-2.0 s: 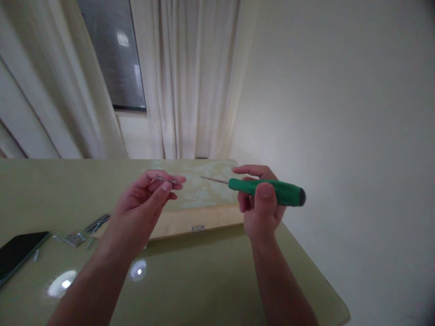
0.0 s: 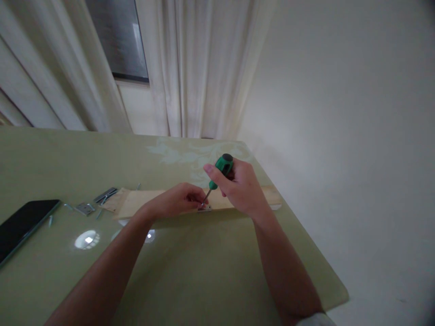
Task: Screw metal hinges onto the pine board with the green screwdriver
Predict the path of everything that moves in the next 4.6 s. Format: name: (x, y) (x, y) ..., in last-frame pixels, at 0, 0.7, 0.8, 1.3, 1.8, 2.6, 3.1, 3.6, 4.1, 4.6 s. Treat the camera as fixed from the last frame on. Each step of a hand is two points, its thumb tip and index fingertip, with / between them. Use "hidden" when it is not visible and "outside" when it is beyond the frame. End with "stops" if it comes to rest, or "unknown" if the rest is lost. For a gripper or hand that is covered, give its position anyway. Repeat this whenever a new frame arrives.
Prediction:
green screwdriver: (216, 179) (214, 174) (209, 173) (208, 175) (207, 178) (207, 179) (206, 181) (206, 183) stops
right hand: (203, 168)/(220, 183) (199, 172)/(207, 156) (199, 174)/(204, 154) (201, 174)/(203, 160) (207, 171)/(195, 153) (200, 178)/(191, 158) (206, 174)/(193, 155) (205, 176)/(193, 157) (207, 176)/(193, 159) (204, 180)/(189, 156)

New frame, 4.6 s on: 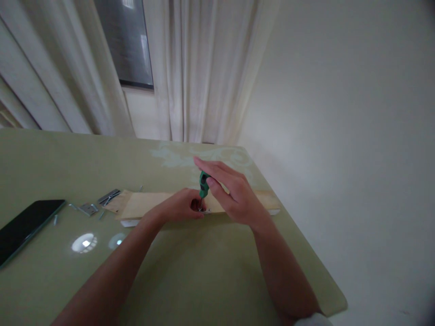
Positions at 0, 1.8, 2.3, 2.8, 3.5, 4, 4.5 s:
right hand: (204, 183)/(191, 160) (201, 183)/(193, 166) (197, 184)/(192, 170) (203, 183)/(188, 164) (201, 186)/(186, 167) (202, 179)/(198, 166) (202, 182)/(190, 164)

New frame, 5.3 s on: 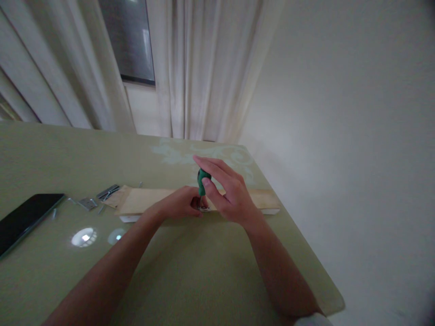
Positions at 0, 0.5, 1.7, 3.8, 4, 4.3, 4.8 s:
right hand: (201, 181)/(188, 159) (200, 180)/(193, 162) (203, 182)/(193, 163) (199, 184)/(187, 162) (197, 180)/(190, 168) (207, 177)/(194, 159) (199, 181)/(190, 165)

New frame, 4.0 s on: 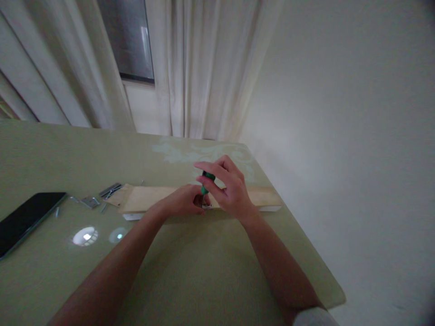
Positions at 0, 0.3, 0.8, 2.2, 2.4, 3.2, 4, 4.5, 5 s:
right hand: (201, 177)/(193, 165) (211, 174)/(197, 157) (203, 178)/(194, 163) (195, 179)/(195, 164) (202, 180)/(189, 164) (206, 181)/(194, 164) (207, 181)/(195, 162) (206, 183)/(200, 168) (203, 188)/(199, 175)

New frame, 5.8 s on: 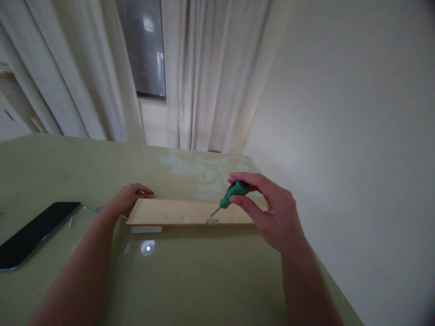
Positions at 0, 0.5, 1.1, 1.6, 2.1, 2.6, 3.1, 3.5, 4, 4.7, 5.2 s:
green screwdriver: (229, 197) (230, 194) (256, 176) (268, 171) (270, 174) (252, 187) (230, 191) (236, 188) (244, 190) (263, 183) (257, 182)
small silver screw: hidden hidden (201, 188) (211, 180) (210, 185) (225, 211) (219, 213) hidden hidden (218, 200) (219, 202)
left hand: (151, 197)/(152, 195) (151, 183)/(148, 182) (203, 183)/(202, 182) (210, 186)/(208, 180) (211, 186)/(207, 181) (225, 212)/(228, 211) (219, 211)/(219, 214) (204, 246)/(212, 249) (196, 267)/(204, 274) (218, 202)/(218, 196) (223, 204)/(223, 190)
right hand: (232, 197)/(231, 177) (235, 193)/(236, 174) (277, 168)/(288, 154) (296, 167)/(313, 151) (298, 168)/(317, 151) (258, 175)/(264, 158) (224, 183)/(226, 169) (232, 179)/(235, 167) (243, 180)/(246, 165) (271, 175)/(281, 157) (265, 176)/(274, 155)

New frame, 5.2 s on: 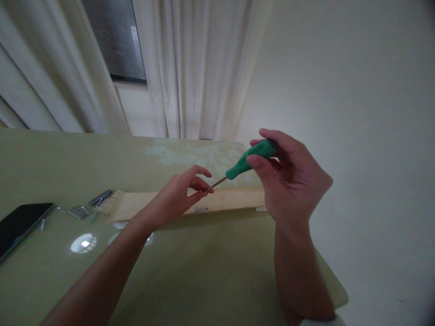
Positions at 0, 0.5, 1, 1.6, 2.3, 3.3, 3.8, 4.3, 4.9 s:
green screwdriver: (242, 165) (219, 179) (218, 183) (210, 186) (212, 181) (213, 182) (214, 184) stops
small silver screw: (207, 190) (209, 203) (207, 209) stops
left hand: (211, 192)/(210, 178) (209, 206)/(213, 193) (208, 214)/(213, 203) (208, 214)/(207, 211) stops
right hand: (252, 157)/(261, 132) (219, 172)/(213, 153) (209, 172)/(215, 162) (208, 181)/(191, 157) (212, 171)/(205, 153) (210, 175)/(203, 153) (208, 177)/(202, 157) (212, 176)/(198, 159) (208, 178)/(202, 158)

